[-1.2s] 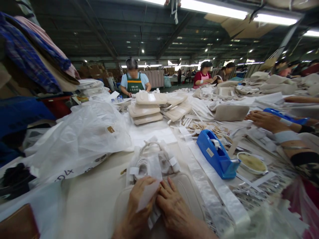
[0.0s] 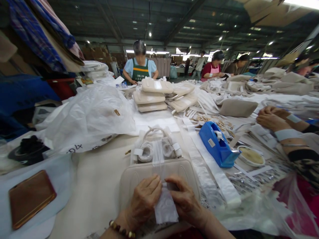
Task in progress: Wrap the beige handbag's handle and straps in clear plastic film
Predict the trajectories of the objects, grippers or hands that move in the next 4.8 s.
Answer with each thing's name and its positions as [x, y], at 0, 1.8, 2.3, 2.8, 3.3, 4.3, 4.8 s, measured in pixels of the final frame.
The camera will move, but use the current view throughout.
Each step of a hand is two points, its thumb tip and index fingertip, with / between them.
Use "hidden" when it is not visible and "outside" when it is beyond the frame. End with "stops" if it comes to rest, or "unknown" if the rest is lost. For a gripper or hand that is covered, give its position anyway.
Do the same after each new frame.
clear plastic film strip: [165, 201] hidden hidden [154, 233] [160, 195] [163, 195] [160, 193]
left hand: [159, 190]/[164, 184] [163, 218]/[165, 174] [161, 224]/[165, 176] [166, 219]/[165, 178] [156, 199]/[165, 178] [146, 222]/[162, 215] [152, 223]/[158, 235]

